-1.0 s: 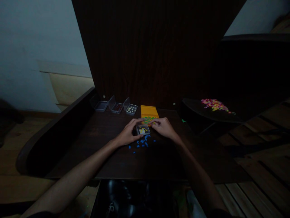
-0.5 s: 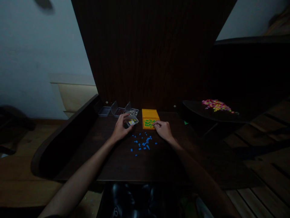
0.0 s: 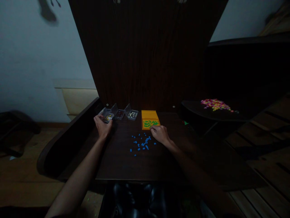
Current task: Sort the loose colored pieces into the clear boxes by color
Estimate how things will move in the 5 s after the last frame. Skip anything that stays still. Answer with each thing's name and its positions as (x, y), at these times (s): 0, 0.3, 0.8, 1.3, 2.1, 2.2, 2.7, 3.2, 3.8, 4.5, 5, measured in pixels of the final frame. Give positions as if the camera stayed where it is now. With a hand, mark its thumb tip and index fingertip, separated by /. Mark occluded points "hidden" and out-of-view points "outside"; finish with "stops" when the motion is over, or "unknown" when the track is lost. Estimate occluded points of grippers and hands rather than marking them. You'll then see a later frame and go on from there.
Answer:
small clear box with yellow pieces: (107, 116) (102, 121) stops
clear hinged box for blue pieces: (105, 113) (105, 113) (105, 113) (105, 113) (108, 113) (108, 112) (108, 109) (110, 101) (143, 122) (145, 125) (141, 124)
left hand: (110, 120)/(104, 116) (106, 123)/(100, 121) (106, 125)/(98, 120) (110, 111)/(106, 106) (111, 117)/(110, 117) (112, 116)/(110, 116) (110, 113)/(107, 113) (112, 107)/(110, 107) (138, 130)/(139, 129) (139, 135)/(141, 128) (138, 133)/(136, 119)
right hand: (153, 129)/(151, 131) (153, 130)/(150, 131) (156, 130)/(152, 130) (157, 131)/(153, 128) (156, 132)/(152, 129) (156, 132)/(152, 130) (155, 141)/(155, 140) (153, 140)/(154, 140) (156, 126)/(154, 121) (152, 129)/(151, 125) (152, 134)/(149, 130)

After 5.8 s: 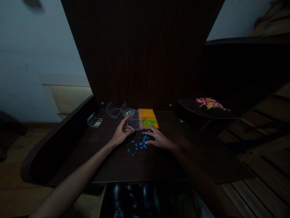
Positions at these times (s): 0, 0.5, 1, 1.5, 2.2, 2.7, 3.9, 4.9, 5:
clear hinged box for blue pieces: (135, 122) (134, 122) (133, 121) (134, 122) (134, 122) (135, 122) (140, 125) (144, 130) (142, 128)
left hand: (134, 131)/(130, 116) (134, 130)/(129, 116) (133, 129)/(129, 116) (134, 129)/(130, 116) (134, 129)/(129, 117) (134, 130)/(130, 117) (138, 134)/(135, 119) (141, 139)/(140, 123) (139, 137)/(138, 122)
right hand: (145, 143)/(141, 134) (146, 140)/(140, 139) (149, 140)/(141, 141) (150, 140)/(144, 142) (148, 141)/(145, 142) (148, 138)/(145, 140) (149, 131)/(146, 132) (153, 128)/(149, 129) (159, 125)/(156, 126)

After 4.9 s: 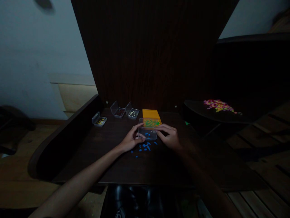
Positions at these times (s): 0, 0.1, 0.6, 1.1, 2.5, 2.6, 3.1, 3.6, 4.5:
clear hinged box for blue pieces: (148, 131) (146, 129) (139, 122) (137, 122) (136, 121) (136, 121) (136, 121) (137, 122) (138, 123)
left hand: (145, 140)/(144, 124) (143, 138)/(142, 122) (137, 130)/(133, 118) (136, 130)/(133, 118) (134, 128)/(131, 118) (134, 128)/(131, 118) (134, 128)/(131, 118) (135, 129)/(132, 118) (136, 130)/(133, 119)
right hand: (157, 130)/(154, 131) (164, 126)/(161, 128) (161, 132)/(164, 137) (149, 136)/(149, 137) (150, 142)/(149, 143) (151, 142)/(149, 142) (151, 140)/(150, 141) (151, 139)/(151, 140) (151, 135)/(149, 136)

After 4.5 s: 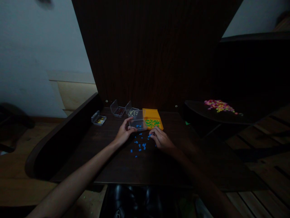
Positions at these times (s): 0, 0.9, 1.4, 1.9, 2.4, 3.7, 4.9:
clear hinged box for blue pieces: (138, 123) (147, 131) (144, 128) (139, 124) (138, 123) (139, 124) (141, 125)
left hand: (136, 129)/(133, 118) (147, 141)/(144, 124) (142, 137)/(140, 121) (138, 132)/(135, 118) (137, 131)/(134, 118) (138, 131)/(135, 119) (139, 132)/(136, 120)
right hand: (152, 135)/(149, 136) (152, 132)/(149, 132) (158, 128)/(155, 128) (155, 145)/(151, 132) (152, 138)/(148, 134) (157, 143)/(147, 144) (160, 133)/(152, 134)

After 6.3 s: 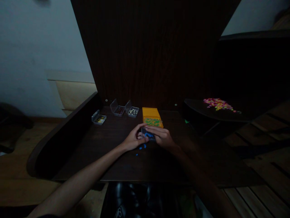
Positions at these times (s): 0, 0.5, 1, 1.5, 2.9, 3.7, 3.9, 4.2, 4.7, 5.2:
clear hinged box for blue pieces: (149, 132) (140, 123) (135, 119) (136, 119) (138, 121) (138, 121) (138, 121) (138, 121) (145, 130) (147, 134)
left hand: (150, 141)/(147, 125) (140, 129)/(135, 117) (136, 126)/(131, 115) (137, 127)/(132, 115) (138, 127)/(133, 116) (138, 128)/(133, 117) (138, 128)/(133, 117) (138, 129)/(134, 118) (146, 138)/(143, 125) (150, 144)/(149, 129)
right hand: (154, 133)/(145, 131) (149, 140)/(143, 137) (141, 149)/(137, 133) (146, 150)/(141, 144) (151, 143)/(141, 145) (149, 142)/(142, 145) (149, 142)/(142, 145) (151, 139)/(142, 142) (152, 133)/(146, 133) (148, 136)/(143, 136)

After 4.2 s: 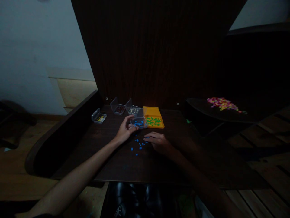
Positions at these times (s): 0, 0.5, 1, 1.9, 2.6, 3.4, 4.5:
clear hinged box for blue pieces: (139, 121) (146, 130) (148, 134) (148, 133) (147, 129) (133, 116) (135, 118)
left hand: (139, 128)/(134, 117) (146, 137)/(144, 124) (151, 144)/(149, 129) (150, 143)/(148, 128) (147, 138)/(144, 123) (134, 123)/(129, 113) (135, 125)/(130, 115)
right hand: (151, 139)/(143, 142) (152, 132)/(146, 132) (148, 135)/(143, 135) (149, 134)/(144, 133) (155, 130)/(149, 128) (133, 162)/(129, 137) (139, 146)/(136, 145)

